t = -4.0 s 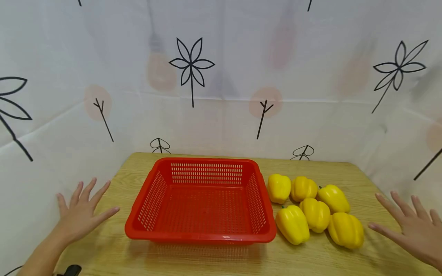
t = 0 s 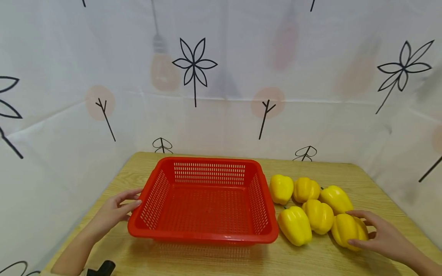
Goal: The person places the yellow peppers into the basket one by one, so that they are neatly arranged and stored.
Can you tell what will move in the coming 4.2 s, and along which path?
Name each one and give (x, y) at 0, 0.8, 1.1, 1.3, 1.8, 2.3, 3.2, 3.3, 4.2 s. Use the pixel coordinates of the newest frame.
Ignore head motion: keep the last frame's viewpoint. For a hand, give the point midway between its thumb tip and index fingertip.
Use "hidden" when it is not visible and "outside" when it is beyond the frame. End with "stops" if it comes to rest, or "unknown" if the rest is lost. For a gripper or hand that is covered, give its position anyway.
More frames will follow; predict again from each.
yellow bell pepper: (349, 232) (354, 227) (354, 224) (354, 221) (350, 214) (341, 205) (315, 192) (313, 191) (287, 179)
right hand: (355, 227) (360, 224) (361, 220) (361, 218) (357, 212) (349, 204) (322, 190) (320, 188) (293, 176)

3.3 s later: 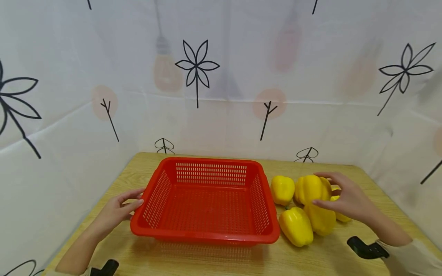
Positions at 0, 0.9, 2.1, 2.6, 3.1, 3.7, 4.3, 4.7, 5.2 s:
yellow bell pepper: (314, 192) (288, 179) (257, 169) (242, 167) (222, 166) (199, 168) (186, 178) (185, 184) (182, 185)
right hand: (321, 189) (294, 177) (263, 167) (247, 165) (225, 164) (202, 165) (188, 175) (190, 181) (191, 181)

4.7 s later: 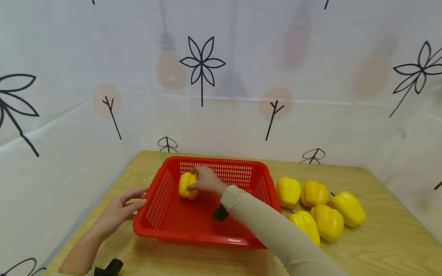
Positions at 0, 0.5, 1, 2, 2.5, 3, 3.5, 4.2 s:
right hand: (194, 182) (195, 182) (199, 175) (211, 171) (224, 178) (245, 181) (259, 183) (270, 188)

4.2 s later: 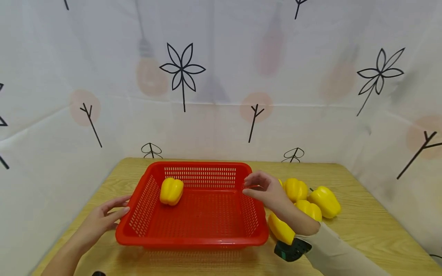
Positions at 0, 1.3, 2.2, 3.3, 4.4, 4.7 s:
right hand: (250, 187) (278, 190) (298, 189) (318, 193) (329, 199) (332, 201)

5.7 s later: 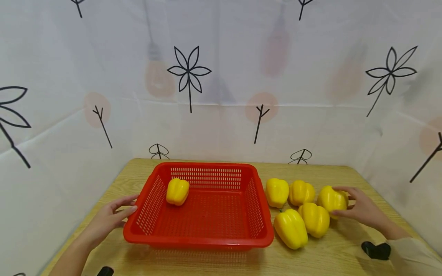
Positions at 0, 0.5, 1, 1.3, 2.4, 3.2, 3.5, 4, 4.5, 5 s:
yellow bell pepper: (333, 202) (332, 195) (327, 189) (323, 187) (297, 186) (281, 184) (274, 183) (263, 182) (253, 181) (243, 177)
right hand: (339, 201) (340, 194) (336, 189) (331, 187) (306, 185) (289, 184) (282, 184) (271, 183) (260, 180) (248, 176)

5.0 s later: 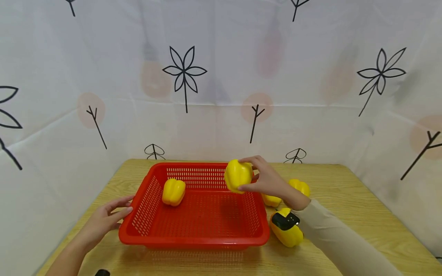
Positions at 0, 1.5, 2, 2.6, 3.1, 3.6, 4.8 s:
yellow bell pepper: (239, 176) (204, 178) (199, 186) (194, 192) stops
right hand: (244, 176) (207, 179) (203, 186) (200, 192) (203, 187) (203, 177) (217, 177)

